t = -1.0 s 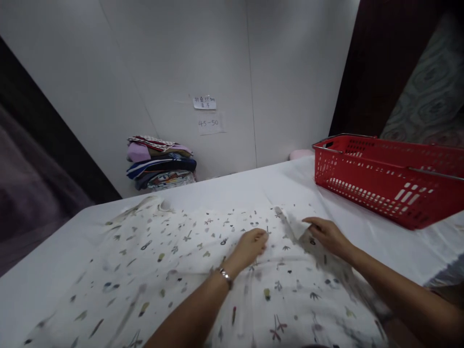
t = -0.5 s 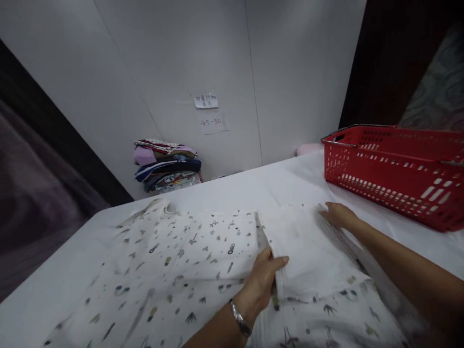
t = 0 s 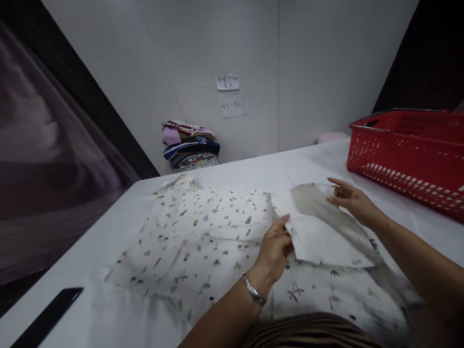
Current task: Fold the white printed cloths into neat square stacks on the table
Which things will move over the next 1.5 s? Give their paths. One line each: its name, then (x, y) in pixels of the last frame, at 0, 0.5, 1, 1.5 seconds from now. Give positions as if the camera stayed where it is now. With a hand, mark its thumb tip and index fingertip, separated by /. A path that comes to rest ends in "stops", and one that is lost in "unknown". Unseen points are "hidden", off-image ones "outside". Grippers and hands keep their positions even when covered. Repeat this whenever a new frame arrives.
left hand: (295, 240)/(287, 215) (293, 243)/(295, 237) (298, 255)/(312, 251) (314, 259)/(313, 260)
right hand: (328, 198)/(327, 181) (313, 248)/(306, 241) (314, 244)/(311, 242) (314, 250)/(307, 251)

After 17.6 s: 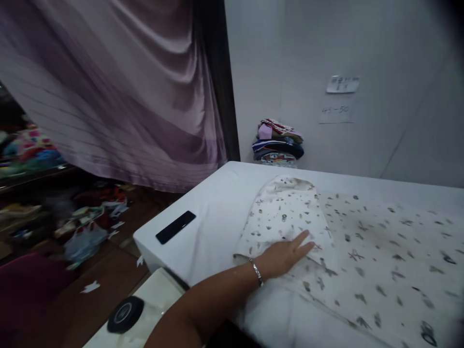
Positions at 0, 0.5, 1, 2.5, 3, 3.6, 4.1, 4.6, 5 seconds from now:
white printed cloth: (359, 251) (361, 248) (311, 236) (282, 211) (284, 212) (317, 232) (316, 233) (313, 235) (301, 225)
left hand: (295, 261)/(315, 251) (269, 209)/(273, 205) (209, 219)/(207, 214) (204, 221)/(203, 217) (203, 222)/(201, 217) (213, 219)/(212, 210) (214, 221)/(214, 212) (221, 240)/(228, 233) (216, 236)/(224, 227)

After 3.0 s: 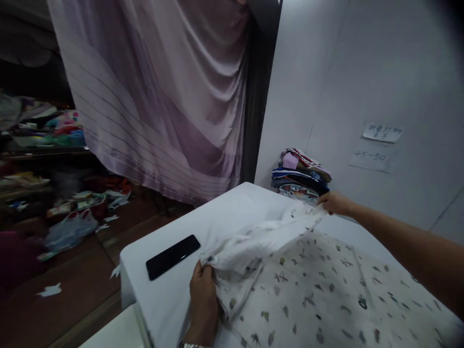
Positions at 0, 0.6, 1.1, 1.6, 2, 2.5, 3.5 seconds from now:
white printed cloth: (330, 285) (389, 346) (387, 345) outside (367, 327) (366, 333) outside
left hand: (211, 263)/(210, 251) (228, 265)/(228, 248) (229, 269)/(230, 253) (235, 310)/(248, 302) (231, 302)/(244, 289) (233, 274)/(245, 261) outside
right hand: (319, 202)/(314, 200) (365, 271)/(360, 270) (350, 280)/(340, 277) (337, 302)/(316, 282) (293, 324)/(276, 286) (257, 339)/(254, 336) outside

